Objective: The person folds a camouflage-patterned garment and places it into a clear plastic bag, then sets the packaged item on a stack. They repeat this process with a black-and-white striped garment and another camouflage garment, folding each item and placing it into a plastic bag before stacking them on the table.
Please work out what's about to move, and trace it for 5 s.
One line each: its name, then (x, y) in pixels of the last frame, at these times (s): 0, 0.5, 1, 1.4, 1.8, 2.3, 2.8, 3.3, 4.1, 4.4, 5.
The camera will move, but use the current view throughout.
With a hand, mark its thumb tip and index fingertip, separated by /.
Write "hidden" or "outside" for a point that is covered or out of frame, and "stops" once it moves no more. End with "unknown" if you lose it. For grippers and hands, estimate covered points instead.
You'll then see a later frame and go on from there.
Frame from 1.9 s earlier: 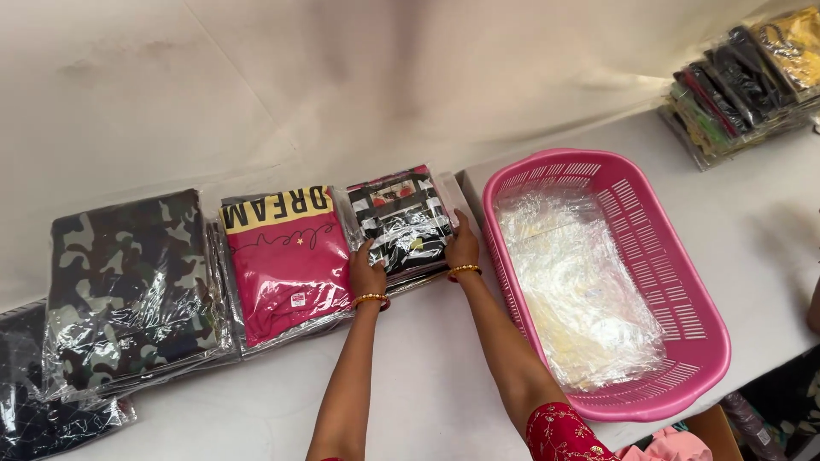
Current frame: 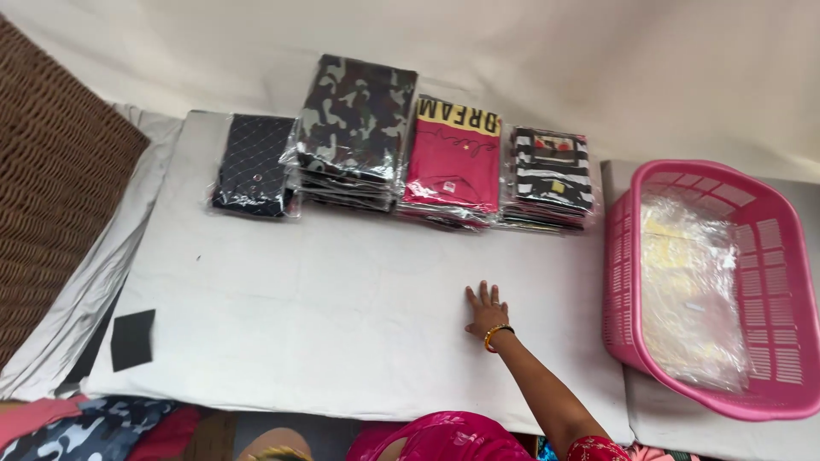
blue camouflage pants: (96, 432) (96, 432) (115, 425) (280, 356) (361, 343) (438, 306) (466, 306) (464, 274) (454, 295) (456, 294) (462, 302)
right hand: (467, 331)/(467, 288) (477, 346)/(476, 297) (475, 344)/(473, 292) (477, 337)/(472, 292) (496, 339)/(499, 328) (536, 303)/(534, 301) (475, 304)/(456, 266) (568, 261)/(564, 248) (511, 363)/(507, 355) (513, 364)/(504, 351) (490, 353)/(488, 334)

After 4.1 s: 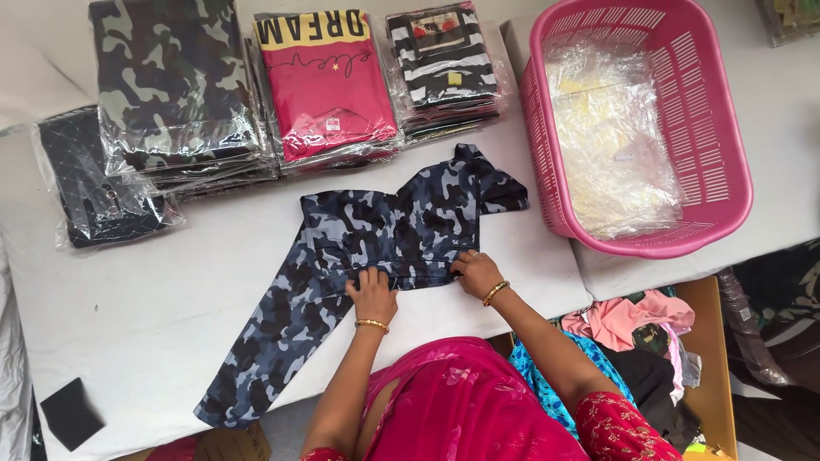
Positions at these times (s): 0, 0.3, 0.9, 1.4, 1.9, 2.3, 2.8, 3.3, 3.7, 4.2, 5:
blue camouflage pants: (378, 237) (378, 235) (384, 244) (377, 237) (345, 240) (334, 249) (375, 260) (373, 170) (361, 184) (372, 219) (373, 216)
left hand: (395, 293)/(384, 280) (385, 277)/(382, 282) (380, 223)/(391, 214) (346, 273)/(317, 264) (388, 223)/(375, 206) (391, 226)/(380, 204) (386, 228)/(387, 201) (222, 125)/(221, 125) (206, 226)/(191, 221) (227, 284)/(233, 279) (250, 272)/(221, 260)
right hand: (460, 277)/(454, 271) (460, 278)/(449, 269) (436, 276)/(428, 259) (456, 263)/(474, 227) (420, 240)/(399, 217) (416, 231)/(411, 222) (416, 250)/(395, 202) (470, 196)/(479, 176) (518, 194)/(510, 184) (485, 227)/(484, 212) (490, 194)/(499, 194)

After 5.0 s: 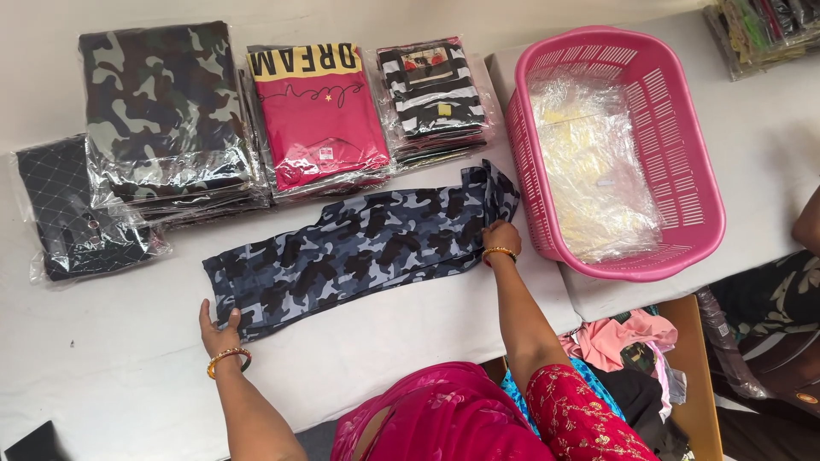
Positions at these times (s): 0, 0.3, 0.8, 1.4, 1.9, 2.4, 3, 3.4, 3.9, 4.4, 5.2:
blue camouflage pants: (365, 250) (348, 243) (340, 260) (347, 268) (300, 280) (308, 274) (300, 276) (299, 275) (299, 277) (298, 286) (313, 273)
left hand: (239, 313)/(207, 301) (214, 293)/(181, 273) (174, 335)/(159, 318) (210, 324)/(186, 319) (275, 276)/(289, 269) (298, 270)/(292, 253) (301, 299)/(287, 294) (320, 291)/(310, 281) (301, 291)/(283, 292) (403, 230)/(410, 200) (377, 254)/(375, 223)
right hand: (483, 229)/(491, 229) (501, 181)/(503, 187) (493, 230)/(499, 229) (507, 211)/(502, 220) (380, 298)/(367, 286) (422, 285)/(411, 264) (425, 284)/(416, 258) (426, 283)/(418, 259) (426, 286)/(418, 261) (357, 316)/(346, 289) (427, 263)/(433, 255)

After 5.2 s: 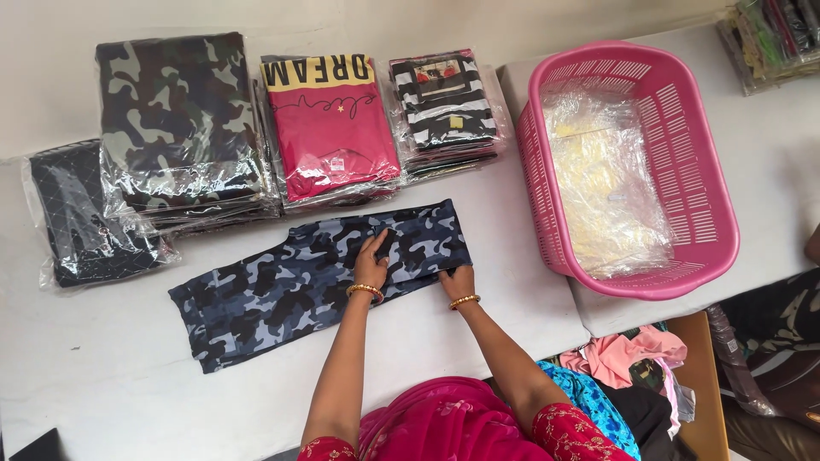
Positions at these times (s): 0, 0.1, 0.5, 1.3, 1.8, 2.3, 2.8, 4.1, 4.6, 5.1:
blue camouflage pants: (323, 278) (323, 283) (326, 275) (307, 282) (281, 286) (281, 288) (278, 290) (281, 281) (388, 239) (385, 259)
left hand: (388, 260)/(386, 229) (390, 255)/(386, 224) (383, 258)/(376, 233) (369, 259)/(369, 252) (321, 267)/(290, 260) (312, 261)/(306, 265) (274, 273)/(265, 277) (256, 297)/(251, 278) (363, 257)/(362, 227) (345, 305)/(330, 296)
right hand: (437, 270)/(443, 262) (443, 269)/(446, 270) (475, 262)/(476, 258) (415, 251)/(422, 243) (375, 304)/(369, 285) (397, 296)/(392, 282) (390, 299)/(385, 286) (362, 276)/(354, 274) (444, 238)/(439, 223) (443, 267)/(442, 250)

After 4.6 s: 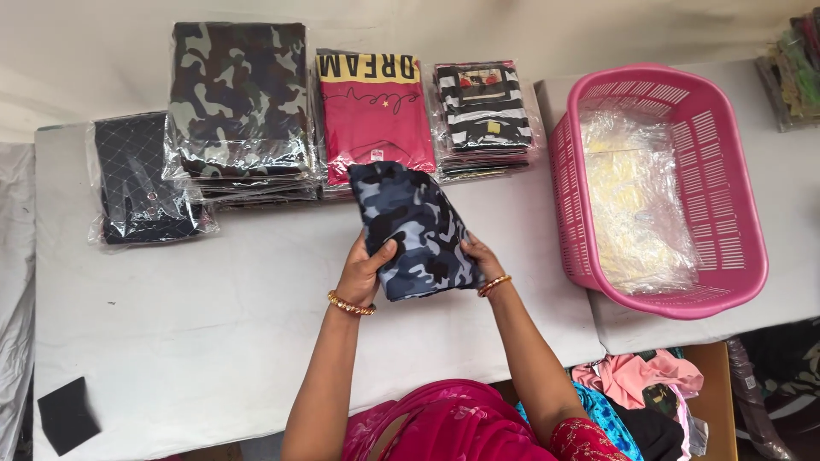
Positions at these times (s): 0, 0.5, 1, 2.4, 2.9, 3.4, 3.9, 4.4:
blue camouflage pants: (413, 233) (406, 256) (411, 256) (381, 267) (380, 267) (373, 271) (330, 275) (320, 279)
left hand: (392, 242)/(392, 216) (363, 297)/(349, 287) (413, 267)/(407, 269) (414, 261)/(404, 239) (410, 268)/(408, 242) (417, 278)/(411, 263) (326, 272)/(323, 271) (272, 299)/(264, 294)
right hand: (465, 240)/(460, 227) (461, 269)/(461, 252) (411, 284)/(423, 252) (451, 268)/(453, 242) (453, 268)/(463, 237) (480, 254)/(503, 235) (364, 329)/(351, 289) (404, 301)/(398, 272)

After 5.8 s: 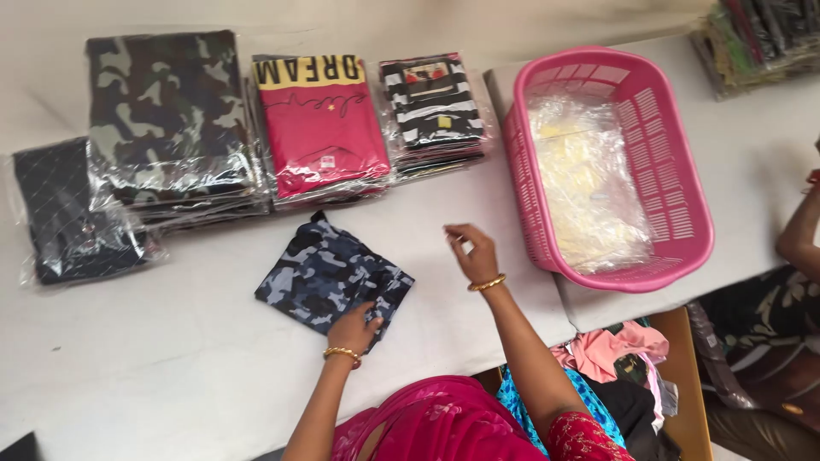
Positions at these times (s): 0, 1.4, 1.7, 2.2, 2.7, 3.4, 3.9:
blue camouflage pants: (334, 282) (343, 279) (339, 280) (337, 281) (337, 280) (312, 315) (313, 317)
clear plastic bag: hidden (595, 178) (592, 173) (591, 167) (588, 162) (379, 273) (394, 253)
left hand: (378, 320)/(370, 300) (366, 330)/(359, 310) (367, 332)/(360, 311) (364, 334)/(357, 315) (325, 317)/(298, 322) (299, 348)/(287, 336) (297, 343)/(288, 339)
right hand: (449, 238)/(446, 228) (560, 226)/(579, 193) (558, 220)/(567, 189) (561, 199)/(559, 186) (581, 191)/(576, 197) (369, 304)/(350, 301) (374, 279)/(359, 274)

